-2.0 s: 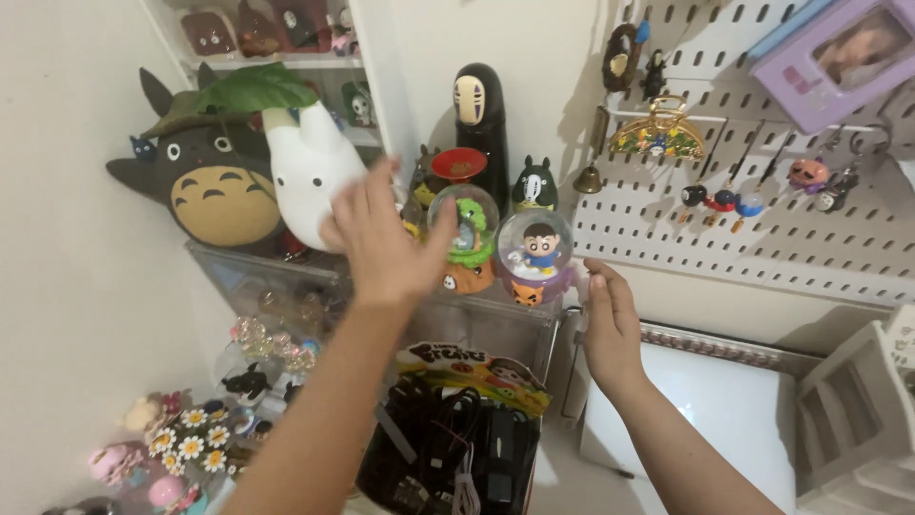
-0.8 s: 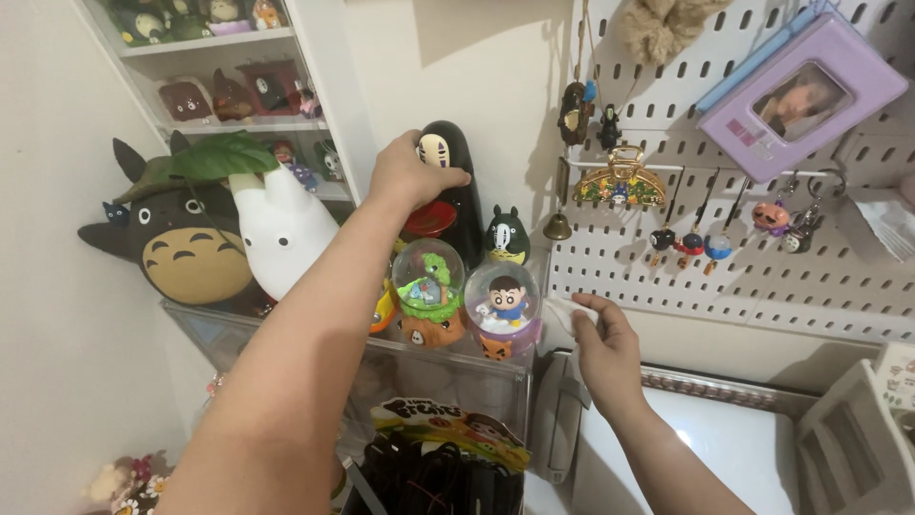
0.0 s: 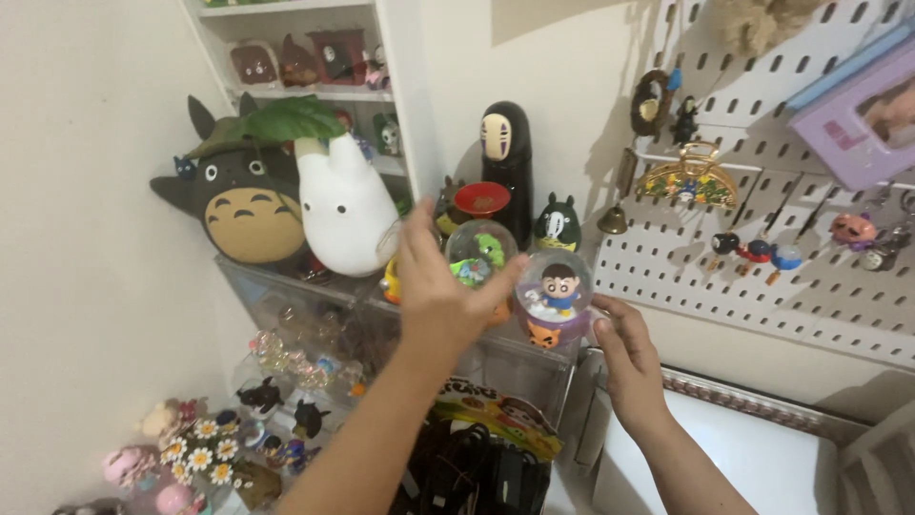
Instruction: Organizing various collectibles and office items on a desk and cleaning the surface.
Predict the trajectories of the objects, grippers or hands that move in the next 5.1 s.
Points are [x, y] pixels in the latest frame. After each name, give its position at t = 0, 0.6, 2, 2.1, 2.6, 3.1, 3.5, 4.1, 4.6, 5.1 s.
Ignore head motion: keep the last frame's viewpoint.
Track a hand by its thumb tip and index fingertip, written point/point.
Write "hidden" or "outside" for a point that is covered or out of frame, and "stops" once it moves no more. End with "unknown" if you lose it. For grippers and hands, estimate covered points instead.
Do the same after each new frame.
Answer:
white cleaning wipe: [598, 318] [597, 326] [596, 327] [595, 326] [597, 327] [596, 326] [623, 279] hidden hidden hidden
left hand: [519, 260]/[434, 202] [504, 303]/[437, 241] [503, 318]/[430, 273] [503, 319]/[429, 274] [498, 323]/[421, 282] [498, 323]/[422, 282] [480, 334]/[417, 295] [473, 346]/[422, 302] [473, 346]/[430, 299] [472, 345]/[434, 305]
right hand: [602, 326]/[594, 303] [580, 332]/[584, 313] [581, 329]/[585, 313] [580, 328]/[584, 313] [579, 328]/[584, 315] [579, 328]/[584, 312] [627, 295]/[632, 275] [608, 301]/[583, 276] [610, 289]/[586, 262] [601, 318]/[590, 293]

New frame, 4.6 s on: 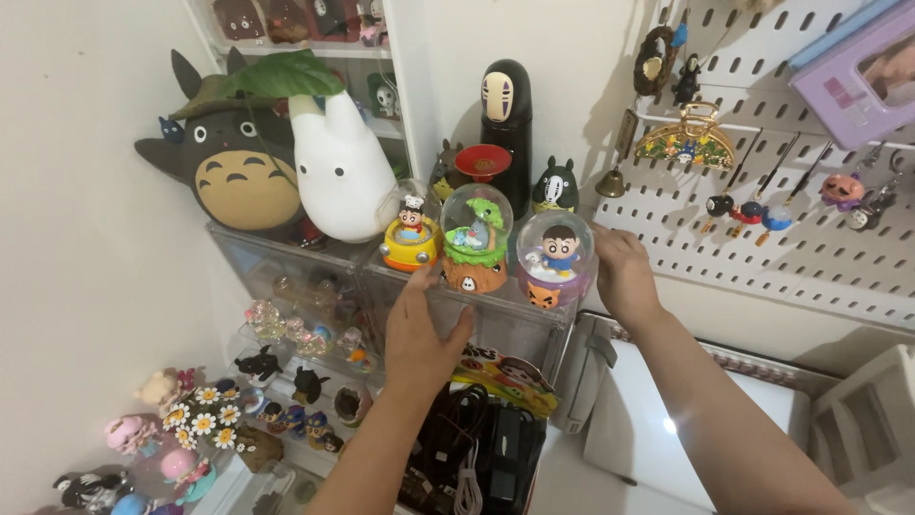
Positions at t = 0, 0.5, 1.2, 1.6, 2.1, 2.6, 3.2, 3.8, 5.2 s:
white cleaning wipe: hidden hidden [567, 381] [756, 398] [649, 443] [711, 428] [786, 410] [782, 389] [734, 422]
left hand: [468, 312]/[425, 264] [467, 311]/[429, 269] [469, 318]/[438, 278] [534, 387]/[528, 367] [642, 384]/[609, 335] [639, 383]/[601, 335] [650, 389]/[611, 340] [677, 415]/[686, 378] [632, 460]/[614, 431]
right hand: [604, 256]/[581, 229] [594, 285]/[583, 260] [573, 406]/[567, 386] [730, 425]/[742, 395] [670, 485]/[662, 443] [628, 416]/[638, 374] [737, 436]/[775, 411] [746, 418]/[780, 390] [694, 453]/[731, 428]

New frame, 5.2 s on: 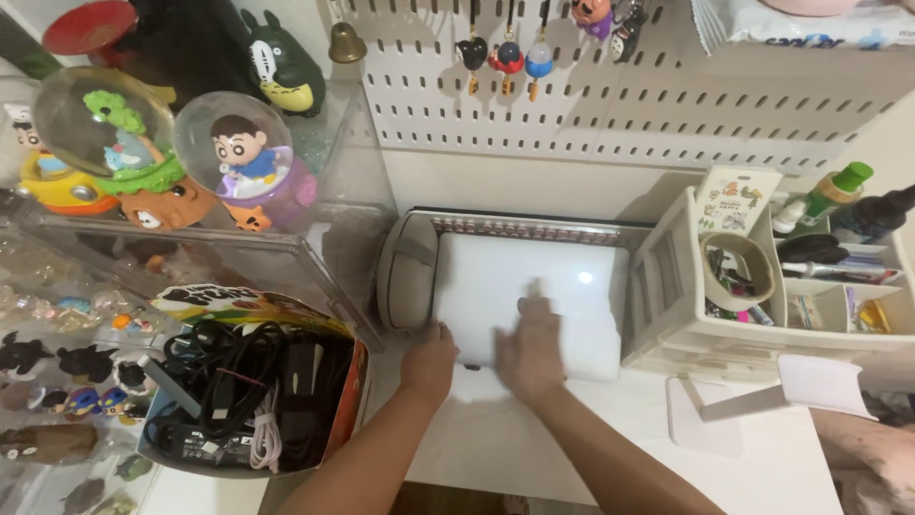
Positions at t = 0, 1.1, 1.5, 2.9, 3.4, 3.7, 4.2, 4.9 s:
white cleaning wipe: [536, 289] [897, 382] hidden outside hidden hidden hidden [800, 435]
white phone stand: [758, 402] [771, 391] [785, 381] [783, 396] [720, 388] [722, 390] [736, 389] [742, 396]
left hand: [453, 349]/[438, 324] [820, 449]/[800, 360] [785, 384]/[808, 363] [868, 434]/[847, 376] [717, 457]/[709, 442] [717, 456]/[711, 443] [721, 467]/[725, 397] [778, 483]/[752, 428]
right hand: [497, 331]/[536, 295] [884, 433]/[900, 401] [820, 427]/[822, 398] outside [782, 486]/[774, 440] [769, 472]/[780, 429] [724, 481]/[730, 428] [790, 500]/[791, 450]

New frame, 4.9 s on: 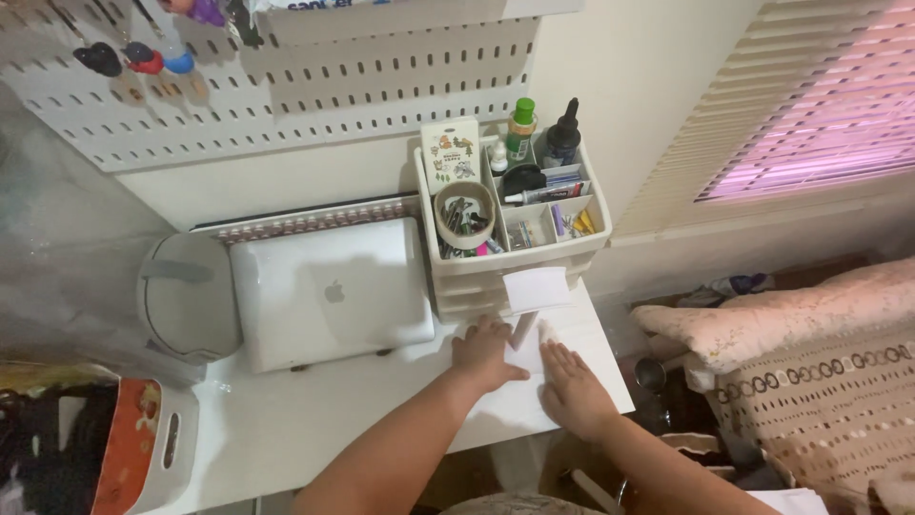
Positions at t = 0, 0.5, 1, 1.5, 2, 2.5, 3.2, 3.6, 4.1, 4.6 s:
white cleaning wipe: [548, 333] [561, 299] [488, 332] [516, 330] [545, 329] [569, 321] [596, 312] [582, 260] [587, 260] [591, 259]
white phone stand: [529, 315] [489, 349] [404, 347] [446, 310] [454, 300] [473, 301] [516, 308] [512, 312] [514, 303] [514, 303]
left hand: [524, 380]/[509, 340] [471, 367]/[466, 363] [423, 357]/[416, 352] [454, 332]/[444, 341] [464, 333]/[450, 340] [486, 342]/[471, 348] [534, 354]/[503, 336] [517, 371]/[498, 330] [468, 330]/[430, 294] [469, 299]/[450, 296]
right hand: [546, 390]/[545, 348] [534, 349]/[555, 305] [476, 385]/[483, 336] [439, 400]/[473, 370] [518, 382]/[535, 337] [457, 422]/[485, 377] [578, 361]/[589, 324] [579, 297]/[573, 273] [550, 247]/[546, 232] [588, 290]/[583, 267]

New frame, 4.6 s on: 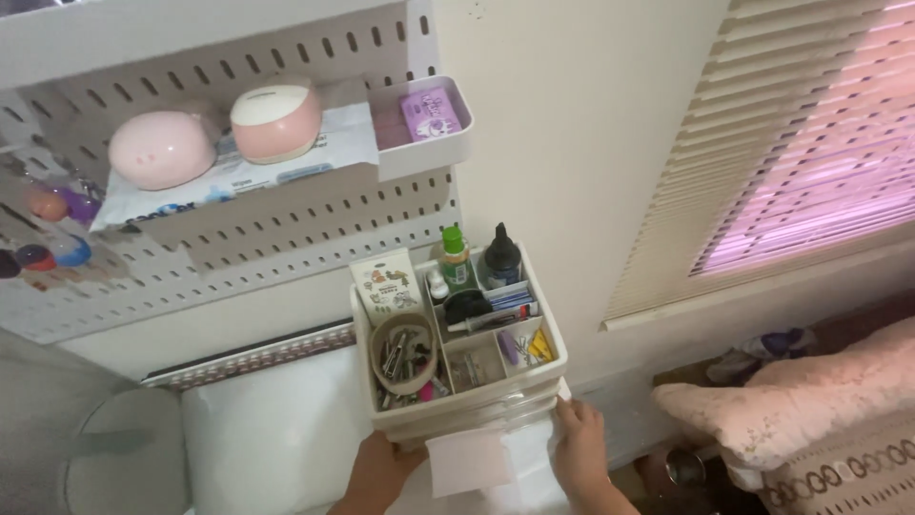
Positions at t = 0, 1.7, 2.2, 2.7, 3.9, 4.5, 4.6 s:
white cleaning wipe: [563, 391] hidden hidden outside [366, 474] hidden hidden

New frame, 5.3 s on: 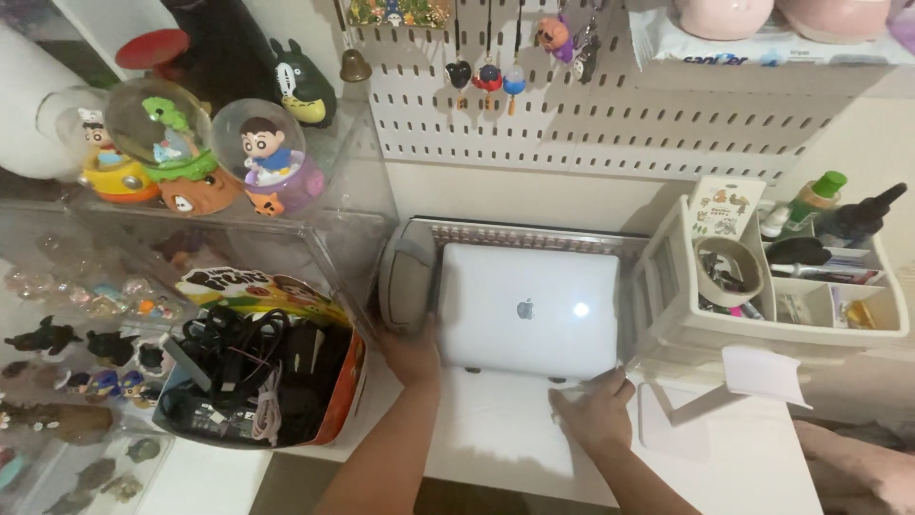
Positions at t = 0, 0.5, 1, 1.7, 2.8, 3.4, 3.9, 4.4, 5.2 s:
white cleaning wipe: hidden hidden [576, 403] [537, 394] [535, 388] hidden hidden hidden [412, 410]
left hand: [432, 312]/[378, 308] [428, 314]/[392, 320] [439, 381]/[406, 358] [432, 316]/[387, 316] [434, 318]/[396, 317] [470, 409]/[432, 376] [454, 401]/[427, 354] [461, 421]/[423, 381] [342, 491]/[337, 479]
right hand: [551, 396]/[627, 369] [551, 397]/[624, 370] [569, 428]/[597, 393] [543, 445]/[532, 411] [543, 438]/[532, 403] [544, 441]/[530, 416] unknown

